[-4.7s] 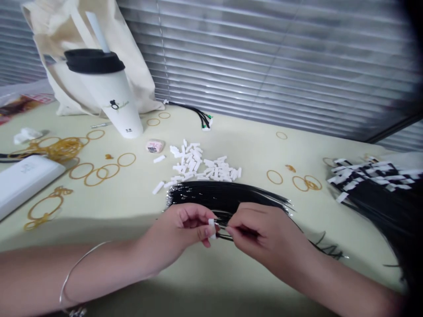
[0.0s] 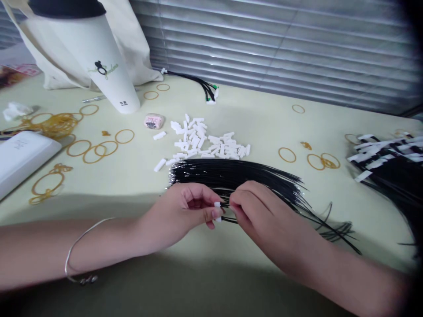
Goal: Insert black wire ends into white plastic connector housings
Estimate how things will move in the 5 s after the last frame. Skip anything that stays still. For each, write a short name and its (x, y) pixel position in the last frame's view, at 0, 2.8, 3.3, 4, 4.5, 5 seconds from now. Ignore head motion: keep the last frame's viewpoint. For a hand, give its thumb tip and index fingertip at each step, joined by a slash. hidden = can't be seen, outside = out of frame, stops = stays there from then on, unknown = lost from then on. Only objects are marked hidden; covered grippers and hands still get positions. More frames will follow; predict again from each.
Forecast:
white plastic connector housing: (217, 210) (217, 219) (222, 225) (221, 290) (215, 290) (215, 199)
small bunch of black wires: (251, 212) (262, 233) (265, 227) (254, 266) (246, 267) (249, 220)
small bunch of black wires: hidden hidden hidden hidden (207, 170) (263, 193)
left hand: (224, 213)/(222, 211) (226, 223)/(223, 218) (228, 224)/(232, 220) outside/(225, 298) outside/(216, 293) (220, 198)/(218, 198)
right hand: (241, 206)/(233, 216) (271, 215)/(261, 192) (242, 232)/(266, 250) (200, 177)/(197, 181) (197, 169)/(198, 175) (231, 194)/(231, 208)

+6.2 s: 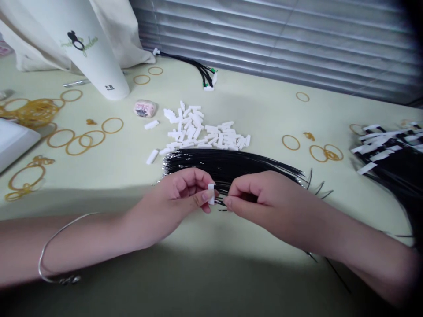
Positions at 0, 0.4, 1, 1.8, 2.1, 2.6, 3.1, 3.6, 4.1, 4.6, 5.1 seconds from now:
left hand: (217, 192)/(214, 190) (215, 190)/(211, 189) (212, 187)/(210, 185) (213, 183)/(211, 181) (213, 184)/(211, 183) (213, 187)/(210, 184) (212, 185)/(209, 185) (214, 190)/(216, 179) (215, 194)/(214, 187) stops
right hand: (229, 200)/(244, 217) (225, 199)/(237, 218) (227, 198)/(231, 215) (259, 220)/(241, 223) (240, 197)/(234, 206) (235, 191)/(237, 205) (230, 195)/(230, 205) (234, 197)/(234, 210) (232, 200)/(236, 214) (235, 202)/(237, 213) (228, 199)/(232, 212)

